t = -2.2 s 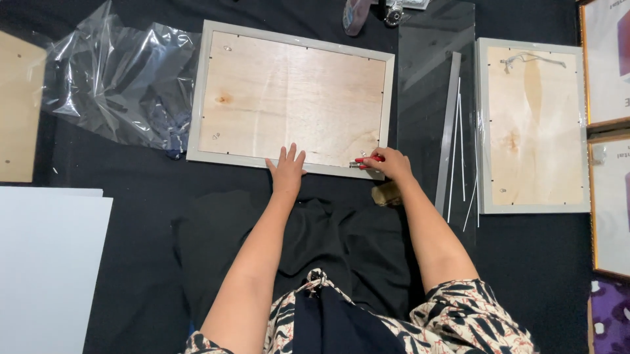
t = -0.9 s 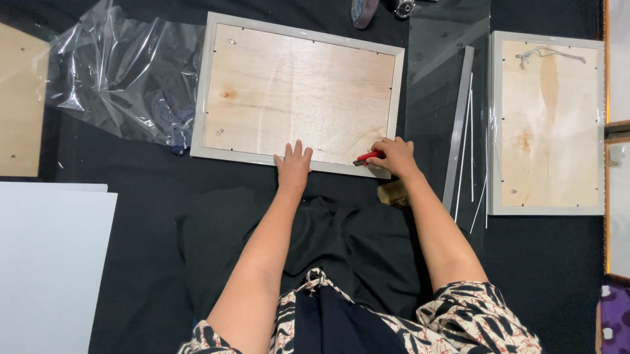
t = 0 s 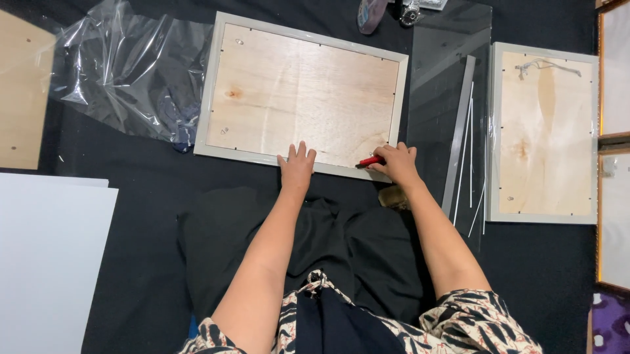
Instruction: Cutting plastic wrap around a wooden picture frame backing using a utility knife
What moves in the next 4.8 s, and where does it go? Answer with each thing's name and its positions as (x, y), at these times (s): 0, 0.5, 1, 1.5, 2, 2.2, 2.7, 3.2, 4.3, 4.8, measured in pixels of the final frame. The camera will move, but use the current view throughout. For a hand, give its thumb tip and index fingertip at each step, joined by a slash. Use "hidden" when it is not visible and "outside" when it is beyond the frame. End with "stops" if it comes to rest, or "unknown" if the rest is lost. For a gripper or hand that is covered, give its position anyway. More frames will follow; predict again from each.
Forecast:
red utility knife: (372, 160) (372, 167) (371, 166) (372, 171) (372, 170) (371, 169) (370, 173) (327, 156) (314, 153) (312, 154)
left hand: (309, 170)/(309, 154) (310, 171)/(310, 154) (310, 171)/(310, 153) (309, 170)/(310, 153) (279, 173)/(285, 148) (279, 167)/(284, 147) stops
right hand: (371, 167)/(376, 157) (380, 177)/(377, 166) (379, 175)/(376, 164) (379, 180)/(376, 170) (379, 178)/(376, 171) (379, 179)/(378, 172) (378, 179)/(374, 173) (328, 167)/(334, 149) (315, 159)/(315, 149) (316, 161)/(316, 150)

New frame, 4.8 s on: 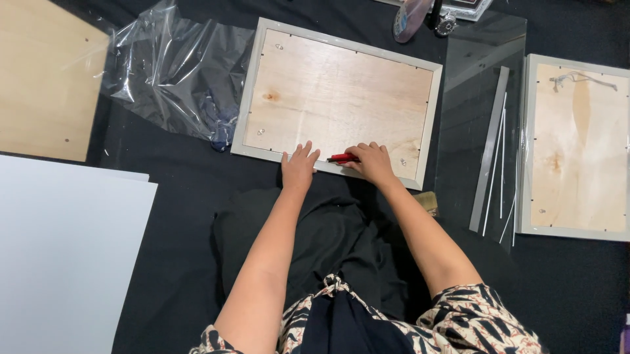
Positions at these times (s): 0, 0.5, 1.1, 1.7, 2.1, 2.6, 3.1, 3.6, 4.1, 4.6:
red utility knife: (344, 157) (338, 161) (340, 160) (340, 159) (335, 164) (321, 144) (289, 142) (284, 141) (285, 144) (277, 150)
left hand: (314, 171)/(319, 151) (314, 171)/(318, 151) (313, 169)/(318, 150) (312, 170)/(316, 151) (311, 171)/(316, 152) (260, 156)/(259, 129) stops
right hand: (347, 165)/(347, 154) (342, 170)/(341, 158) (344, 168)/(343, 156) (344, 169)/(344, 156) (340, 175)/(339, 164) (326, 149)/(327, 140) (290, 146)/(291, 139) (289, 146)/(285, 136) (290, 151)/(286, 138) (282, 162)/(277, 148)

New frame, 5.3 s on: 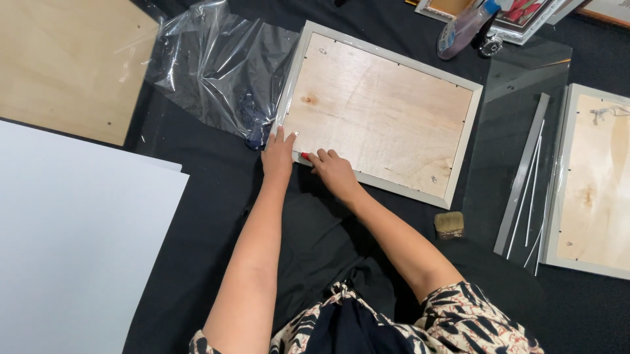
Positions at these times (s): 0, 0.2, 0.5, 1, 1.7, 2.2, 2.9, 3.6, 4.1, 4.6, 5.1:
red utility knife: (309, 157) (309, 160) (333, 146) (361, 163) (357, 169) (357, 168) (312, 136) (301, 118) (300, 120) (292, 116) (303, 111)
left hand: (290, 159)/(294, 133) (290, 159)/(293, 134) (292, 157)/(294, 132) (294, 154)/(300, 150) (296, 152)/(302, 150) (297, 151)/(301, 150) (293, 137)/(274, 109) (290, 135)/(275, 110) (291, 136)/(276, 111) (278, 124)/(276, 109) (288, 131)/(282, 118)
right hand: (313, 171)/(311, 155) (312, 172)/(309, 157) (335, 156)/(337, 143) (356, 179)/(365, 166) (356, 179)/(361, 165) (356, 178)/(361, 166) (305, 139)/(311, 129) (298, 128)/(300, 112) (293, 128)/(299, 114) (289, 124)/(295, 116) (271, 112)/(281, 121)

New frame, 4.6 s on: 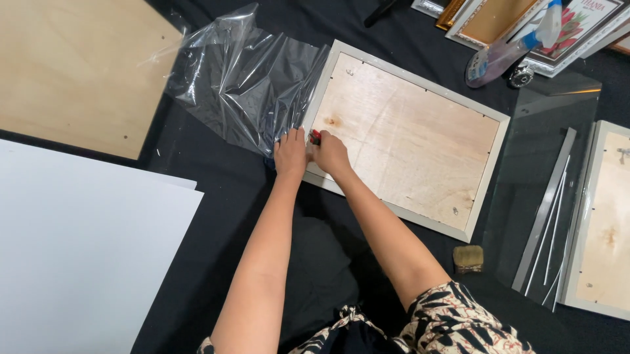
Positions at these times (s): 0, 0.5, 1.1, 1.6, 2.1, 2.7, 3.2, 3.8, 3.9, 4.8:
red utility knife: (316, 138) (328, 134) (344, 129) (344, 102) (341, 98) (340, 93) (333, 83) hidden hidden (359, 100)
left hand: (302, 145)/(301, 131) (310, 152)/(305, 138) (314, 147)/(303, 132) (307, 133)/(297, 137) stops
right hand: (313, 146)/(319, 137) (296, 134)/(305, 142) (346, 126)/(343, 114) (343, 100)/(347, 97) (344, 96)/(343, 94) (346, 88)/(343, 90) (333, 87)/(339, 86) (316, 80)/(315, 90) (314, 79)/(312, 89) (358, 114)/(365, 95)

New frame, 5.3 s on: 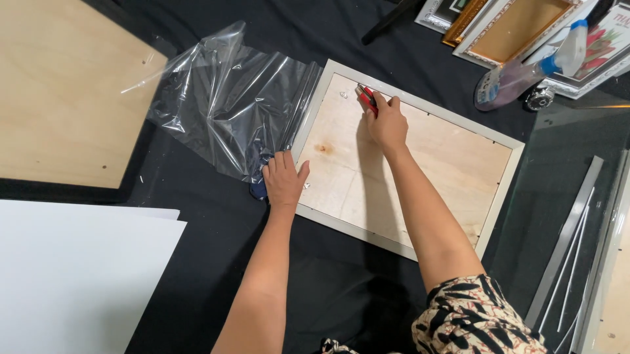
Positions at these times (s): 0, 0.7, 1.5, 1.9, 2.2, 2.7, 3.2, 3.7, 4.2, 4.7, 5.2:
red utility knife: (367, 99) (366, 95) (378, 88) (377, 87) (377, 85) (395, 96) (434, 140) (435, 127) (434, 128) (432, 126) (438, 116)
left hand: (310, 159)/(288, 154) (310, 159)/(289, 154) (311, 158)/(290, 153) (310, 158)/(289, 154) (310, 158)/(290, 154) (309, 157)/(288, 153) (350, 187)/(348, 166) (376, 208)/(375, 186) stops
right hand: (368, 111)/(375, 96) (367, 105)/(375, 94) (390, 93)/(400, 90) (388, 90)/(398, 91) (387, 82)/(399, 81) (402, 103)/(417, 107) (436, 152)/(444, 137) (435, 134)/(441, 123) (436, 138)/(443, 126) (432, 136)/(439, 121) (447, 118)/(456, 118)

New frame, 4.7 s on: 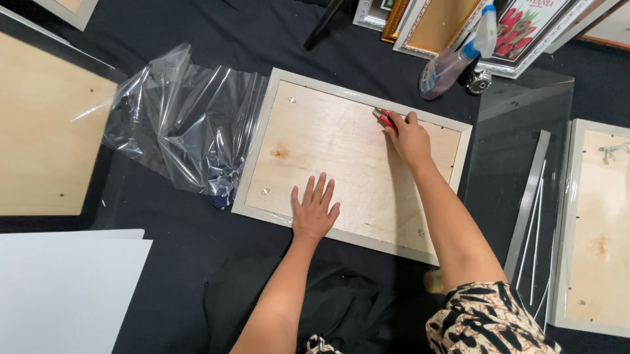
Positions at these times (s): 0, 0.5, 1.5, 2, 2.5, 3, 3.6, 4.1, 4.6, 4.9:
red utility knife: (385, 118) (391, 108) (392, 106) (450, 133) (451, 134) (450, 134) (457, 126) stops
right hand: (386, 128)/(391, 112) (399, 109)/(408, 108) (402, 108)/(398, 100) (453, 144)/(458, 132) (454, 146)/(456, 131) (452, 144)/(456, 131) (466, 127)/(466, 124) (465, 123)/(468, 121) (466, 120)/(475, 119) (468, 128)/(476, 122)

